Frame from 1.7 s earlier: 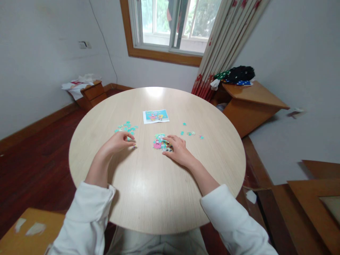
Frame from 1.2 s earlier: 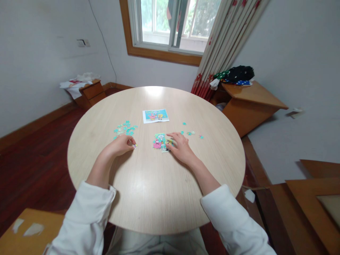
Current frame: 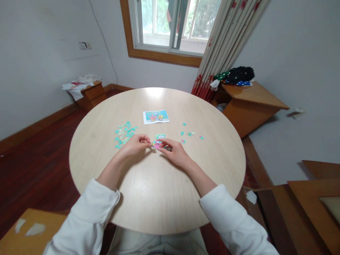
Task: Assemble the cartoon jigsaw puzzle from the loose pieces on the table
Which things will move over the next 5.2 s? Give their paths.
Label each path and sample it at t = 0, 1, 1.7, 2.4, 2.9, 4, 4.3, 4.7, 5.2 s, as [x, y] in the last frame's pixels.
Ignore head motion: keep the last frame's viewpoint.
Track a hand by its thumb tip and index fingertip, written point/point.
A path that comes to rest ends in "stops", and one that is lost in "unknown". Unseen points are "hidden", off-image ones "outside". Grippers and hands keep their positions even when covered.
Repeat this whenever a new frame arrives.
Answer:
left hand: [153, 146]/[149, 145] [151, 139]/[153, 138] [158, 147]/[157, 151] [155, 150]/[152, 154] [156, 150]/[152, 155] [156, 150]/[152, 153] [157, 149]/[155, 150] stops
right hand: [159, 148]/[156, 141] [163, 144]/[160, 141] [157, 147]/[157, 146] [164, 147]/[161, 144] [160, 152]/[157, 148] [158, 153]/[157, 151] stops

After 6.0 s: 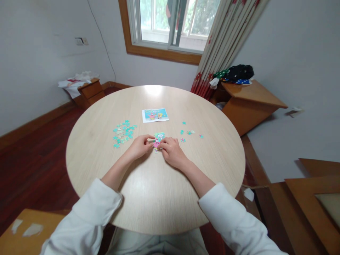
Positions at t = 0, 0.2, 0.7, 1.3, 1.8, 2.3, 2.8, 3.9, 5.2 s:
yellow and white puzzle piece: [156, 149] [155, 150] [157, 146] [159, 142] [158, 143] [158, 146] [158, 150] stops
left hand: [155, 144]/[156, 141] [150, 134]/[154, 133] [151, 132]/[162, 135] [159, 143]/[159, 143] [159, 145]/[155, 148] [157, 145]/[154, 142] [157, 149]/[155, 144] [156, 148]/[155, 144] [163, 149]/[159, 138]
right hand: [162, 148]/[157, 150] [166, 144]/[159, 144] [154, 148]/[151, 146] [160, 141]/[158, 139] [160, 142]/[157, 140] [160, 145]/[158, 146] [159, 148]/[157, 149] [169, 141]/[166, 140] [175, 141]/[170, 141]

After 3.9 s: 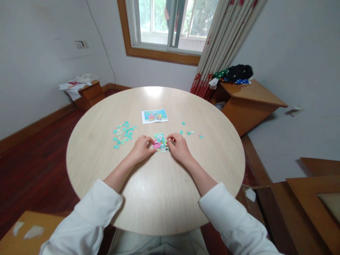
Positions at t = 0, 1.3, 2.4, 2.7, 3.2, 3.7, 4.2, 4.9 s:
turquoise and pink puzzle piece: [200, 137] [200, 137] [199, 135] [199, 135] [199, 136] [175, 135] [163, 138] [155, 134]
left hand: [156, 149]/[155, 145] [163, 149]/[159, 139] [169, 156]/[162, 142] [169, 155]/[162, 142] [167, 153]/[161, 141] [160, 141]/[161, 139] [163, 142]/[162, 138] [155, 136]/[156, 133]
right hand: [168, 141]/[165, 141] [174, 141]/[169, 142] [198, 136]/[197, 135] [199, 136]/[199, 135] [199, 136]/[197, 135] [173, 134]/[174, 134] [163, 137]/[166, 138] [164, 137]/[163, 138]

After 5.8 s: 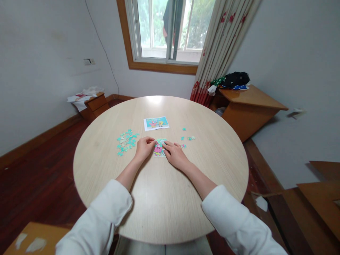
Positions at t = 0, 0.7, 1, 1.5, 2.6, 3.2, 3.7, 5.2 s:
left hand: [155, 142]/[155, 142] [156, 142]/[156, 143] [156, 142]/[155, 143] [155, 143]/[155, 144] [150, 140]/[150, 142] [150, 142]/[150, 143] [147, 139]/[147, 140] [149, 143]/[150, 145]
right hand: [164, 150]/[159, 146] [164, 151]/[159, 146] [164, 151]/[159, 146] [164, 151]/[159, 146] [165, 151]/[160, 147] [172, 144]/[169, 144] [195, 137]/[192, 135] [193, 139]/[193, 137]

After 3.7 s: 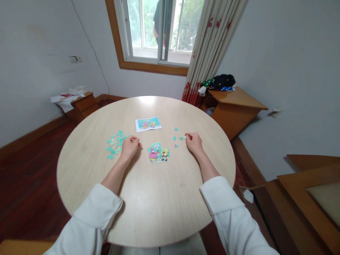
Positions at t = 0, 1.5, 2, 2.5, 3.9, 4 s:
left hand: [139, 140]/[139, 141] [141, 144]/[142, 147] [142, 146]/[143, 147] [143, 146]/[144, 148] [147, 147]/[150, 146] [147, 148]/[150, 146]

